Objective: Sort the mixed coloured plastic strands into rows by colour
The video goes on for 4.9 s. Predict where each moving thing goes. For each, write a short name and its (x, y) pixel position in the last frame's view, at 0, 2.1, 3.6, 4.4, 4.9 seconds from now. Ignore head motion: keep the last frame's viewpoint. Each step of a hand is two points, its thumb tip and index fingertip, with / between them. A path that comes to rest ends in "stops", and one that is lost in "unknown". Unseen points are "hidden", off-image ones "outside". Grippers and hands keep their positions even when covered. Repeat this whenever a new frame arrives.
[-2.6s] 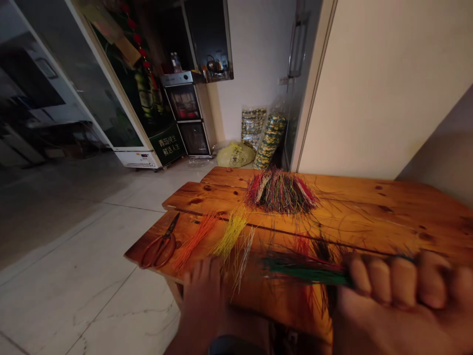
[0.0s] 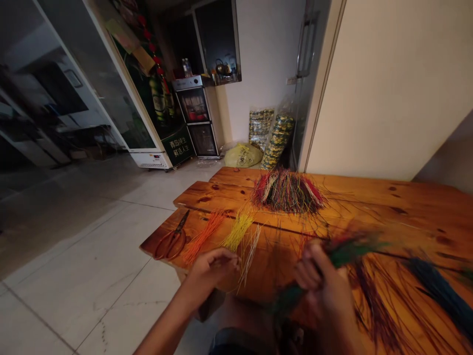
bundle of mixed green, grey and red strands: (321, 268) (428, 308) hidden hidden hidden
left hand: (237, 260)/(239, 263) (282, 263)/(287, 267) (268, 268)/(267, 273) (268, 275)/(267, 281) (259, 278)/(257, 286)
right hand: (320, 246)/(318, 259) (460, 281)/(446, 289) unknown

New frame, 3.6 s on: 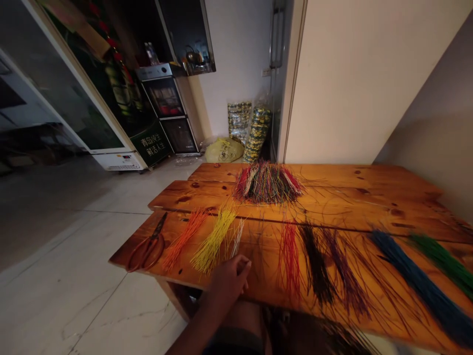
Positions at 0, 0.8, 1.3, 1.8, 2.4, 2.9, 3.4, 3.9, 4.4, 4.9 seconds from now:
bundle of mixed green, grey and red strands: hidden hidden hidden (341, 282) (346, 256) (376, 278) (376, 274) (399, 277) (392, 276) (319, 262)
thin brown strands: hidden hidden hidden hidden hidden hidden hidden hidden (255, 232) (293, 228)
left hand: (251, 261)/(251, 266) (251, 268)/(251, 274) (242, 273)/(241, 281) (216, 269)/(224, 273) (279, 270)/(286, 268) (297, 289)/(305, 289) (284, 283)/(284, 291) (240, 269)/(237, 274) (248, 255)/(247, 264) (279, 266)/(279, 278)

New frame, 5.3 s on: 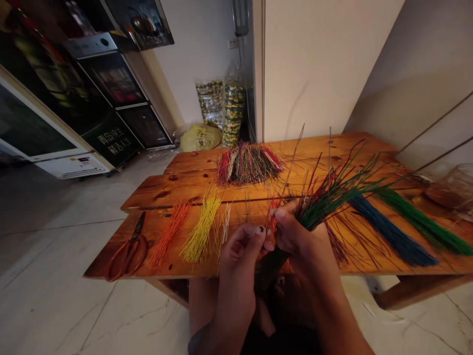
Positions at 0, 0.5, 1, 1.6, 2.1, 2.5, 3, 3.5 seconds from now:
bundle of mixed green, grey and red strands: (299, 227) (296, 223) (288, 221) (341, 236) (399, 294) (438, 302) (435, 291) (467, 295)
thin brown strands: (272, 205) (261, 208) (254, 207) (252, 207) (346, 225) (346, 236) (356, 229) (356, 229)
left hand: (263, 230)/(264, 242) (254, 228)/(257, 241) (252, 236)/(255, 244) (259, 228)/(263, 230) (352, 246)/(351, 242) (361, 276)/(367, 279) (367, 315)/(373, 325) (359, 311)/(369, 322)
right hand: (278, 210)/(280, 219) (270, 209)/(274, 218) (256, 214)/(257, 224) (308, 221)/(297, 217) (361, 262)/(357, 266) (387, 270)/(395, 284) (389, 263)/(394, 271) (409, 255)/(435, 273)

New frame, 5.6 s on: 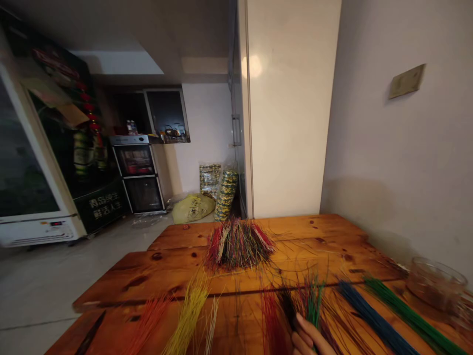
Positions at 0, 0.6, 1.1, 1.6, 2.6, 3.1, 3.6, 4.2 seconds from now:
bundle of mixed green, grey and red strands: hidden (300, 343) (294, 352) outside (274, 293) (259, 296) (277, 300) (285, 307)
red and white striped strand: hidden hidden hidden hidden hidden hidden (281, 228) (287, 237)

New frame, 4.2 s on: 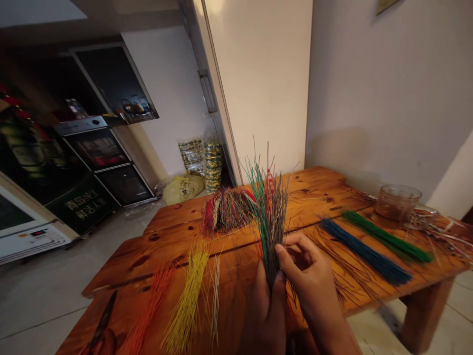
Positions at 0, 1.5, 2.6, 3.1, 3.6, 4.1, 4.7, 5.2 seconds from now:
bundle of mixed green, grey and red strands: (271, 247) (264, 242) (268, 240) (266, 238) (250, 243) (245, 253) stops
left hand: (278, 270)/(274, 253) (266, 267)/(258, 252) (275, 260)/(275, 255) (275, 260)/(276, 263) (257, 255)/(261, 273) (247, 267)/(254, 283) (245, 273)/(251, 290) (245, 274)/(252, 294)
right hand: (275, 247)/(281, 252) (261, 178)/(268, 182) unknown

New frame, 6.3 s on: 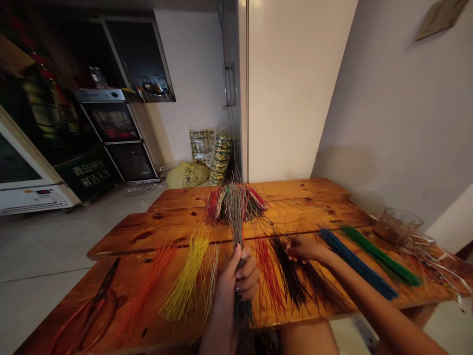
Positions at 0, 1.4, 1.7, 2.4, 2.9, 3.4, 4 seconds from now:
bundle of mixed green, grey and red strands: (239, 247) (267, 257) (263, 258) (257, 257) (256, 256) (256, 254) (253, 260)
small bunch of red strands: hidden (279, 224) (278, 228) (284, 227) (285, 227) (289, 226) (290, 228)
left hand: (241, 246)/(244, 260) (277, 275)/(272, 295) (274, 262)/(277, 287) (274, 259)/(279, 280) (275, 261)/(278, 282) (275, 262)/(282, 282) (274, 265)/(283, 289)
right hand: (285, 254)/(289, 254) (274, 245)/(273, 245) (275, 247)/(273, 250) (278, 245)/(274, 248) (280, 236)/(279, 240) (284, 233)/(285, 243) (283, 238)/(283, 239)

